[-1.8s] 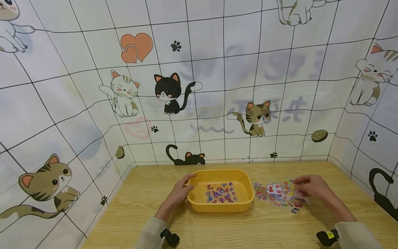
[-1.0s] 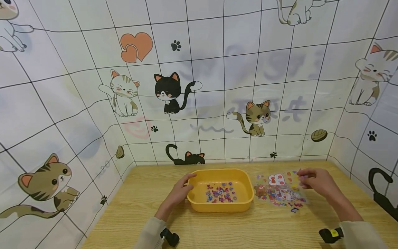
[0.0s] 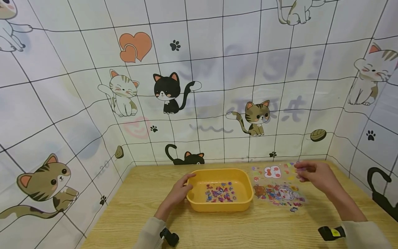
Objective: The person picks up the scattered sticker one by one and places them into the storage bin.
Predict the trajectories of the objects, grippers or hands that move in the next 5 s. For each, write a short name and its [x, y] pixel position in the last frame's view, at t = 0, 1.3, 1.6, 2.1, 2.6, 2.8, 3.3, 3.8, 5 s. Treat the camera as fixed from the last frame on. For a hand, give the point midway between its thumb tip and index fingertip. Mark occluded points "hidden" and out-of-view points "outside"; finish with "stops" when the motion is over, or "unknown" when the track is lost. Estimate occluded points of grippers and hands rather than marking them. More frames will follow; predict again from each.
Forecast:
clear sticker sheet with white cat and red bow: [274, 172] [258, 174] [254, 174] [243, 174] [231, 177] [225, 178] [216, 180] [215, 183] [217, 188]
right hand: [299, 169] [281, 170] [276, 169] [263, 168] [249, 169] [243, 169] [231, 169] [226, 169] [232, 178]

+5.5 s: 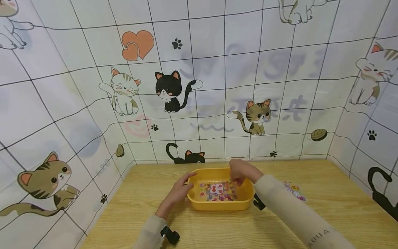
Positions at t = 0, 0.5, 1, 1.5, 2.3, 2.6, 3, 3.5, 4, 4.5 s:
right hand: [235, 178] [236, 183] [237, 184] [237, 180] [240, 172] [246, 172] [260, 173] [276, 178] [282, 181] [292, 185]

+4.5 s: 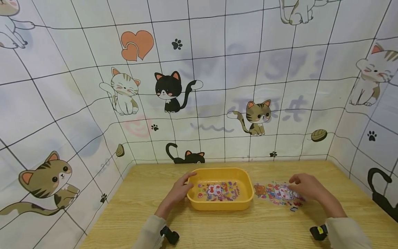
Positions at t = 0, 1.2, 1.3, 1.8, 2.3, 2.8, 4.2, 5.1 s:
clear sticker sheet with brown bear and white character: [277, 192] [277, 192] [277, 192] [277, 191] [277, 191] [276, 191] [279, 184] [279, 175]
right hand: [292, 185] [296, 192] [296, 192] [296, 193] [297, 192] [295, 191] [300, 178] [303, 170]

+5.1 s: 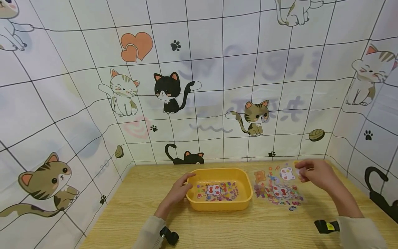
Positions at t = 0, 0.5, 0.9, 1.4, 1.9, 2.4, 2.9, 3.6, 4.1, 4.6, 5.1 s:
clear sticker sheet with brown bear and white character: [277, 174] [277, 172] [272, 172] [266, 174] [262, 175] [254, 176] [244, 178] [223, 181] [215, 182] [214, 185] [215, 187]
right hand: [301, 170] [300, 167] [296, 167] [288, 168] [282, 169] [272, 169] [261, 169] [237, 168] [226, 169] [221, 169] [227, 175]

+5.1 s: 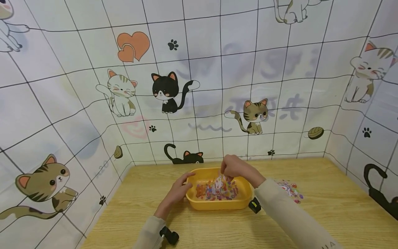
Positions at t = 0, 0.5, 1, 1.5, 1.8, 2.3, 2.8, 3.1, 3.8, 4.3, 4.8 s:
right hand: [226, 174] [234, 177] [235, 180] [236, 184] [235, 184] [235, 188] [235, 187] [235, 185] [236, 180] [251, 176] [266, 180]

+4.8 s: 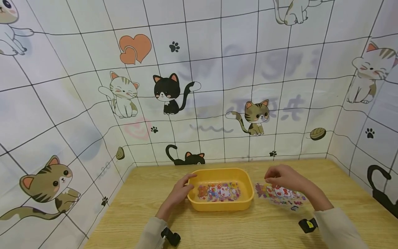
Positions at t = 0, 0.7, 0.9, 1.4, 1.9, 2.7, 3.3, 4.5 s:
right hand: [268, 181] [282, 181] [286, 183] [295, 186] [296, 189] [295, 192] stops

